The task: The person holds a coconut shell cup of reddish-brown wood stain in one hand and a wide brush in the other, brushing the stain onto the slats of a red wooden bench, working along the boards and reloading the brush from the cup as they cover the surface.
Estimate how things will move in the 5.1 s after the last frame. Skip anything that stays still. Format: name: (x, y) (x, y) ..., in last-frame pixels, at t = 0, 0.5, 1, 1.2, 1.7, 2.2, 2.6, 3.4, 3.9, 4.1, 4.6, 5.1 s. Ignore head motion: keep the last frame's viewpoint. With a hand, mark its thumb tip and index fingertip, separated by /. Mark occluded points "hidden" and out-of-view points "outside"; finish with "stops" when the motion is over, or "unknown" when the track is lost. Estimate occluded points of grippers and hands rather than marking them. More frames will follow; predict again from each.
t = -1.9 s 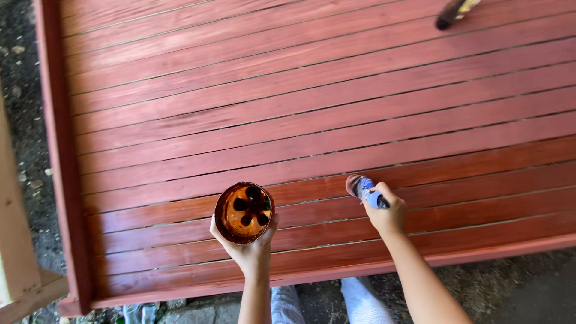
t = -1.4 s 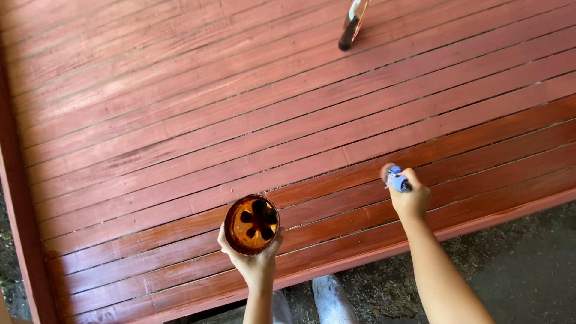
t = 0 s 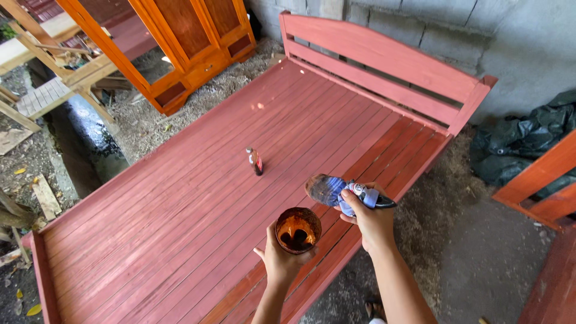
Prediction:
round brown-stained cup: (298, 230) (353, 203) (369, 178) (358, 163) (345, 136) (353, 111) (356, 108) (343, 126) (326, 141) (322, 148) (307, 202) (317, 196)
wide brush wrapped in blue cloth: (347, 193) (400, 160) (403, 142) (392, 129) (379, 98) (380, 65) (390, 60) (347, 114) (357, 106) (363, 119) (348, 180) (396, 137)
left hand: (318, 248)/(281, 222) (375, 217)/(334, 195) (390, 193)/(350, 169) (380, 176)/(340, 155) (365, 149)/(331, 129) (373, 121)/(337, 106) (380, 114)/(340, 102) (364, 131)/(326, 116) (340, 149)/(308, 135) (337, 154)/(303, 145) (322, 203)/(292, 200) (331, 199)/(303, 194)
right hand: (347, 192)/(357, 191) (402, 156)/(408, 157) (406, 138)/(410, 139) (397, 124)/(399, 127) (386, 92)/(383, 98) (386, 61)/(384, 60) (388, 64)/(385, 62) (346, 121)/(338, 108) (355, 108)/(356, 106) (364, 117)/(364, 116) (347, 178)/(347, 177) (392, 141)/(393, 136)

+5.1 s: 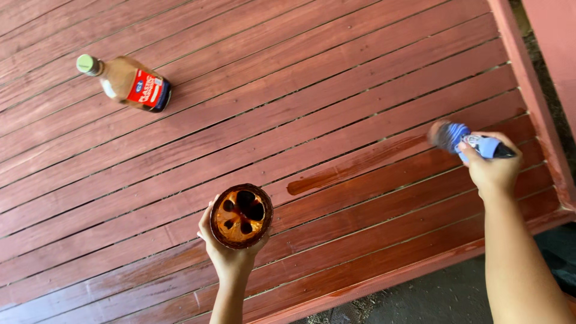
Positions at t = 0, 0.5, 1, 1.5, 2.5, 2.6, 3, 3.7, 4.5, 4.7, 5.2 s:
round brown-stained cup: (241, 216) (245, 212) (304, 196) (345, 172) (375, 165) (379, 166) (384, 168) (379, 168) (374, 166) (355, 171) (320, 184)
wide brush wrapped in blue cloth: (468, 142) (319, 208) (461, 147) (489, 135) (496, 123) (468, 130) (506, 131) (516, 132) (496, 129) (468, 146) (473, 152)
left hand: (267, 228)/(215, 205) (272, 227)/(220, 195) (330, 212)/(280, 181) (369, 191)/(323, 153) (404, 185)/(351, 144) (405, 186)/(355, 143) (408, 191)/(360, 146) (405, 189)/(355, 148) (401, 185)/(349, 150) (384, 185)/(332, 157) (348, 198)/(297, 174)
right hand: (456, 144)/(466, 137) (318, 213)/(319, 206) (450, 162)/(453, 148) (466, 156)/(469, 140) (484, 140)/(487, 125) (474, 138)/(476, 125) (503, 141)/(506, 128) (514, 135)/(525, 129) (484, 129)/(493, 129) (471, 146)/(483, 146) (464, 159)/(473, 153)

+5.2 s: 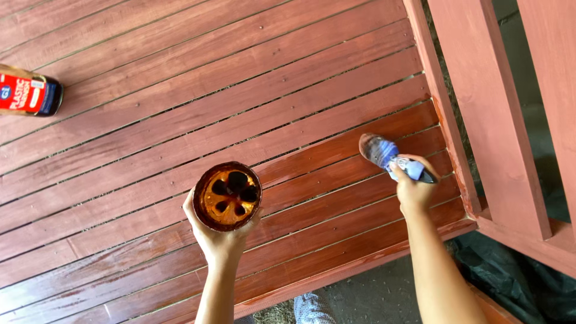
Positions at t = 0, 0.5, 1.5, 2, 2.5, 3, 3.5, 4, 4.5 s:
round brown-stained cup: (228, 196) (218, 202) (172, 224) (147, 236) (118, 254) (100, 261) (143, 251) (126, 244) (101, 269)
wide brush wrapped in blue cloth: (396, 159) (322, 169) (356, 160) (245, 198) (267, 203) (186, 241) (127, 272) (205, 221) (312, 172)
left hand: (258, 210)/(202, 187) (252, 213)/(192, 195) (209, 230)/(147, 219) (184, 240)/(119, 233) (156, 258)/(90, 252) (138, 265)/(59, 259) (160, 257)/(108, 242) (152, 253)/(88, 239) (131, 275)/(63, 267)
right hand: (388, 165)/(396, 160) (327, 175)/(331, 170) (354, 160)/(365, 159) (247, 204)/(248, 198) (273, 218)/(264, 210) (182, 251)/(178, 238) (118, 275)/(117, 261) (202, 225)/(209, 213) (304, 174)/(308, 166)

